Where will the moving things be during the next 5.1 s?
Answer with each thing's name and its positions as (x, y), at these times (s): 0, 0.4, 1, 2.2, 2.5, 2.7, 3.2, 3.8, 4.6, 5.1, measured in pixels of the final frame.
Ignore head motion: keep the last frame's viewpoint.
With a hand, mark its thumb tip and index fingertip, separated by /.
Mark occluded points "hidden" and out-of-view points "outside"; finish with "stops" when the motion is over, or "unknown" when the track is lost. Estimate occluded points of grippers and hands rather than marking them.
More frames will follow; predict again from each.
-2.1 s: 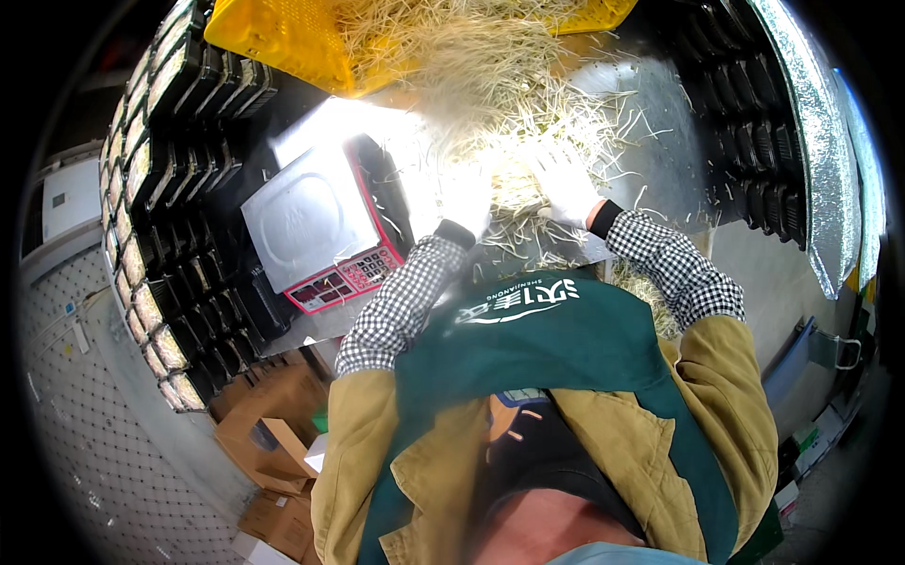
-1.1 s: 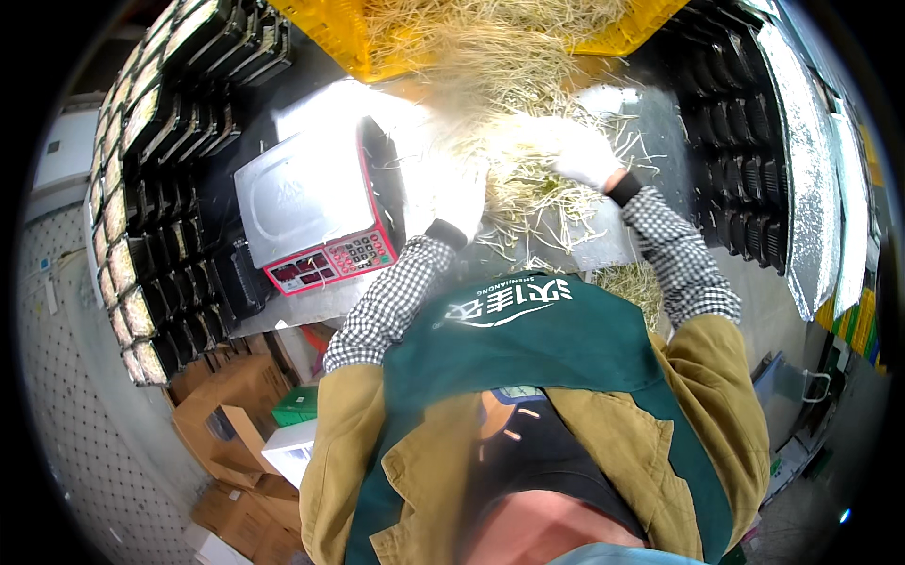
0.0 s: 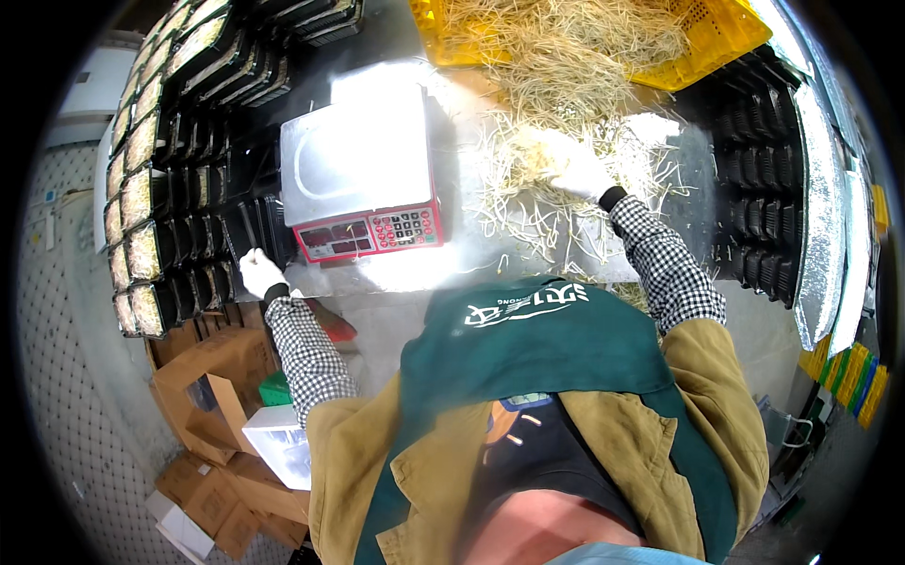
black plastic tray: (257, 230) (353, 123) (543, 169) (539, 169) (452, 162) (352, 170) (357, 159) stops
bunch of bean sprouts: (540, 155) (629, 142) (538, 164) (537, 169) (451, 162) (354, 170) (356, 159) stops
bunch of bean sprouts: hidden hidden hidden hidden hidden hidden hidden (595, 110) (555, 136) (525, 125)
left hand: (258, 249)/(254, 253) (365, 180)/(361, 168) (499, 173)/(482, 146) (501, 180)/(481, 156) (404, 176)/(403, 161) (314, 199)/(308, 185) (540, 123)/(533, 65) (515, 140)/(515, 123) (513, 136)/(511, 135) (505, 165)/(492, 123)
right hand: (547, 178)/(543, 138) (636, 156)/(627, 138) (565, 171)/(541, 138) (603, 140)/(594, 110) (572, 107)/(590, 50) (553, 89)/(558, 33) (559, 114)/(545, 64) (631, 123)/(621, 97) (594, 123)/(588, 120) (535, 145)/(531, 95)

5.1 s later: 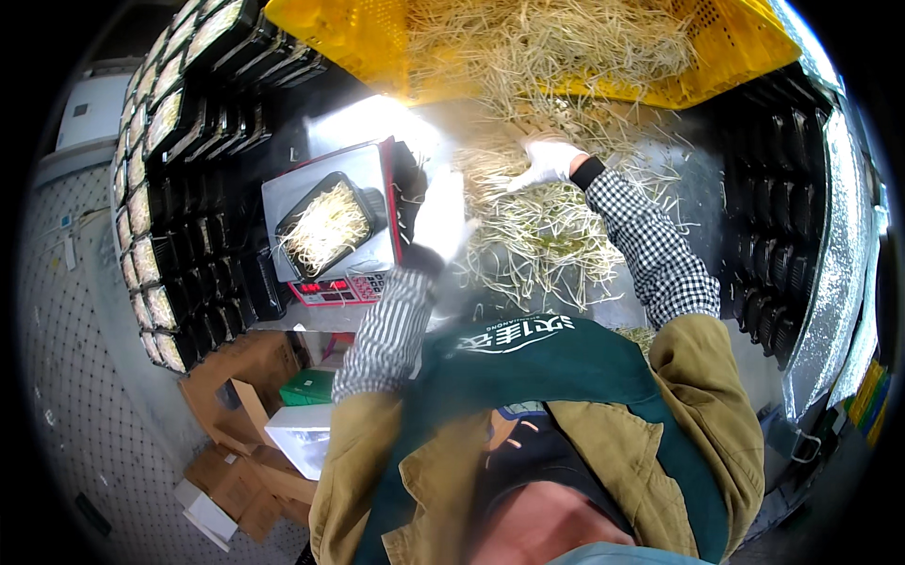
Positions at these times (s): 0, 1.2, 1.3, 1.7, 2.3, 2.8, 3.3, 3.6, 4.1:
black plastic tray: (327, 226) (328, 230) (316, 234) (355, 205) (350, 206) (338, 215) stops
bunch of bean sprouts: (502, 165) (339, 196) (325, 219) (363, 195) (358, 196) (337, 214) (348, 206) stops
left hand: (478, 216)/(462, 172) (256, 226)/(266, 194) (277, 229)/(272, 193) (362, 221)/(340, 189) (351, 217)/(336, 188) (283, 230)/(277, 213) (343, 204)/(343, 179) (353, 225)/(326, 185) (359, 224)/(343, 190)
right hand: (512, 189)/(511, 127) (369, 202)/(341, 164) (358, 217)/(323, 186) (396, 188)/(368, 149) (422, 154)/(420, 140) (574, 154)/(558, 127) (472, 145)/(462, 114) (383, 177)/(368, 150) (391, 214)/(358, 158)

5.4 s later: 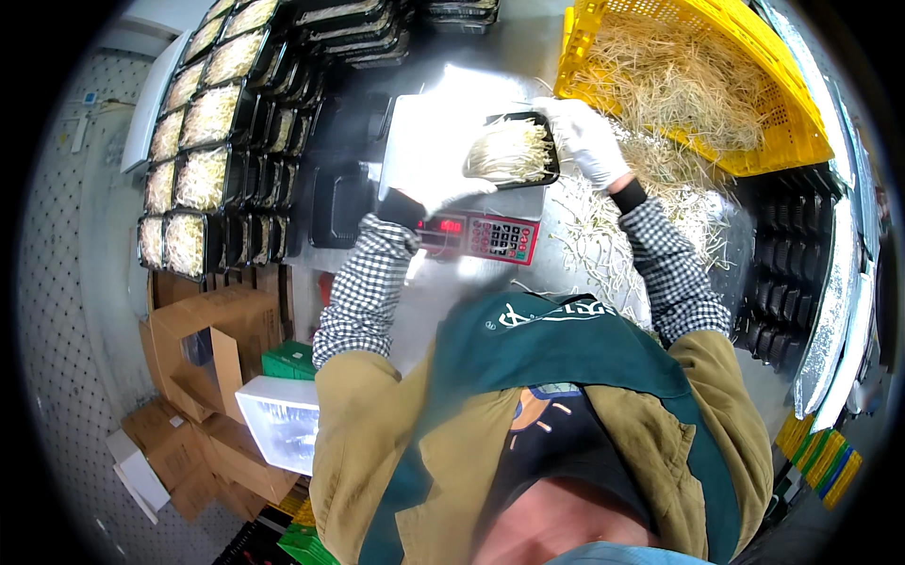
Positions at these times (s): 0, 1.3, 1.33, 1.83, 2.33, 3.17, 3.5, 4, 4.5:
bunch of bean sprouts: (506, 151) (500, 150) (500, 150) (507, 149) (495, 152) (510, 151) (508, 151) (488, 156) (488, 156)
left hand: (483, 181)/(478, 119) (365, 210)/(328, 203) (366, 206)/(329, 200) (477, 150)/(465, 117) (380, 138)/(357, 123) (497, 164)/(478, 120) (499, 157)/(500, 123) (360, 177)/(340, 151) (335, 376)/(310, 378)
right hand: (547, 120)/(541, 110) (614, 211)/(619, 196) (609, 213)/(615, 196) (611, 180)/(609, 171) (571, 187)/(588, 167) (617, 175)/(624, 149) (566, 166)/(564, 156) (653, 248)/(653, 247) (545, 143)/(543, 120)

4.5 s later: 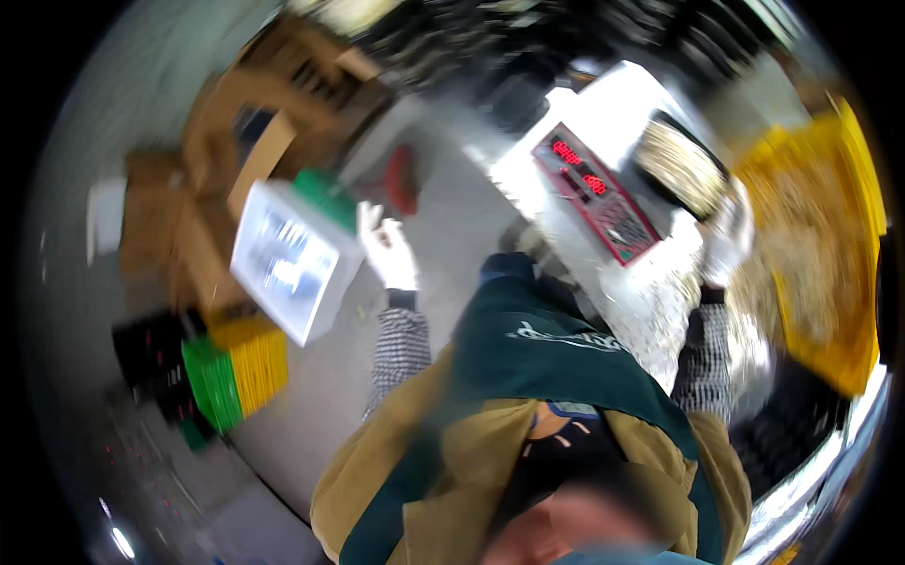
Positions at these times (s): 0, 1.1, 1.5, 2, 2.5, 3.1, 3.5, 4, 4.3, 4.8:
black plastic tray: (682, 165) (682, 165) (682, 165) (682, 165) (685, 168) (672, 173) (669, 173) (668, 178) (707, 118) (698, 75)
clear plastic lid: hidden hidden (273, 263) (575, 222) (691, 168) (677, 172) (675, 171) (672, 176) (709, 117) (699, 74)
bunch of bean sprouts: (682, 165) (682, 165) (682, 165) (682, 165) (687, 169) (677, 177) (675, 178) (668, 177) (706, 117) (699, 76)
left hand: (389, 219)/(364, 203) (322, 266)/(320, 268) (272, 245)/(269, 242) (528, 294)/(556, 270) (670, 161)/(678, 126) (682, 165)/(683, 128) (680, 166)/(680, 130) (652, 113)/(655, 113) (652, 65)/(648, 60) (750, 43)/(762, 16)
right hand: (727, 199)/(738, 184) (562, 213)/(565, 190) (518, 185)/(515, 159) (626, 204)/(621, 172) (728, 199)/(730, 187) (715, 171)/(711, 169) (706, 194)/(706, 205) (702, 198)/(701, 206) (740, 151)/(733, 148) (718, 106)/(727, 108)

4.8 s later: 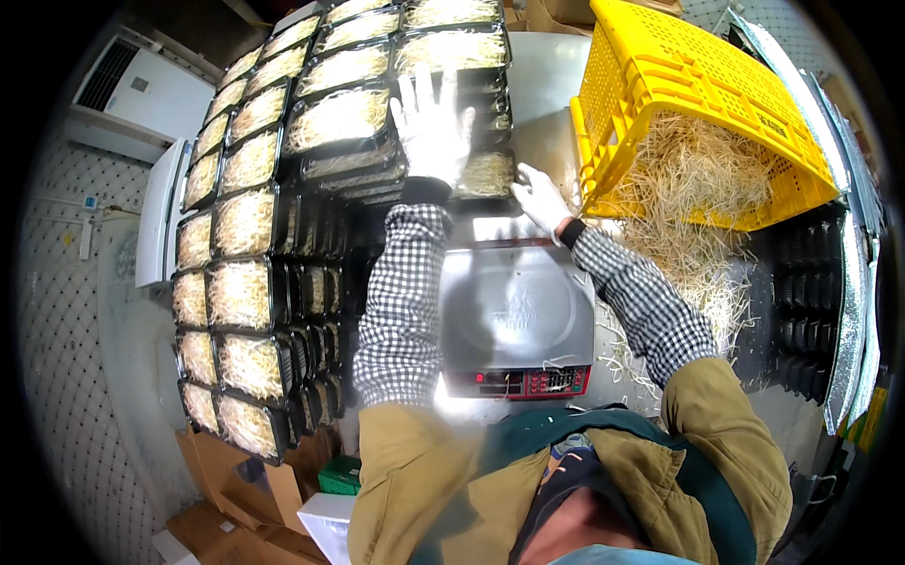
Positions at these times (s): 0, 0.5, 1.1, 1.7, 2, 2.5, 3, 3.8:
bunch of bean sprouts: hidden hidden (636, 293) (635, 312) (654, 308) (685, 299) (676, 307) (670, 308)
left hand: (477, 110)/(453, 65) (603, 300)/(619, 243) (617, 286)/(617, 276) (616, 320)/(617, 303) (642, 306)/(649, 289) (668, 298)/(669, 283) (647, 299)/(646, 289) (690, 334)/(687, 337)
right hand: (517, 182)/(523, 167) (671, 337)/(697, 308) (666, 293)/(662, 262) (662, 320)/(658, 292) (686, 316)/(677, 302) (714, 316)/(712, 294) (714, 319)/(712, 295) (685, 329)/(697, 309)

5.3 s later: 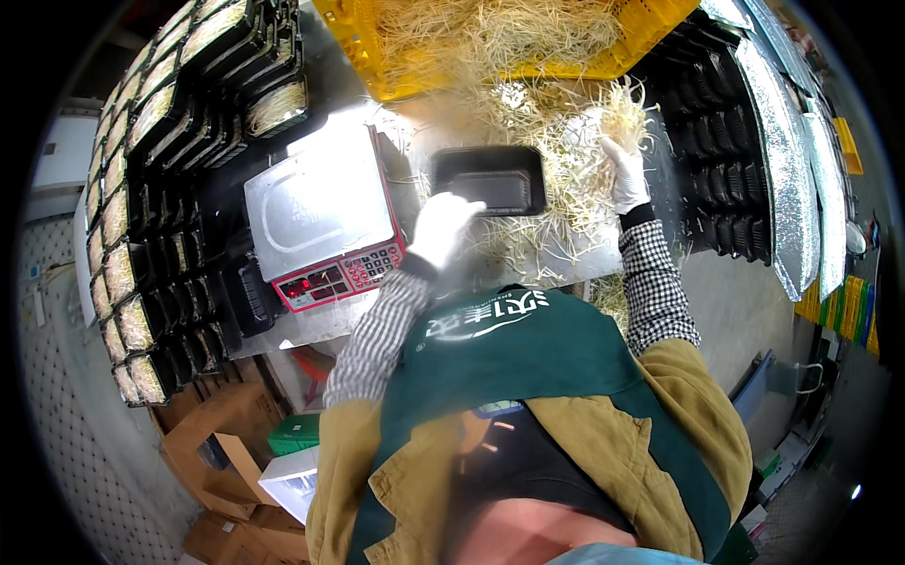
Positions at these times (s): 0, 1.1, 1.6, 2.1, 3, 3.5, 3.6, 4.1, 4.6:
black plastic tray: (486, 181) (508, 197) (340, 198) (318, 192) stops
bunch of bean sprouts: (624, 119) (498, 196) (342, 199) (316, 192) stops
large clump of bean sprouts: hidden hidden hidden (514, 23) (495, 38) (508, 17) (522, 30) (501, 143) (491, 154)
left hand: (463, 217)/(475, 208) (470, 217)/(467, 190) (314, 245)/(302, 216) (301, 215)/(262, 212) (486, 51)/(474, 49) (517, 37)/(506, 32) (520, 53)/(514, 46) (458, 156)/(432, 160) (466, 146)/(464, 142)
right hand: (602, 142)/(609, 121) (514, 214)/(503, 186) (461, 192)/(456, 165) (549, 168)/(550, 146) (520, 32)/(510, 2) (539, 28)/outside (547, 49)/(545, 11) (515, 153)/(547, 118) (518, 141)/(528, 139)

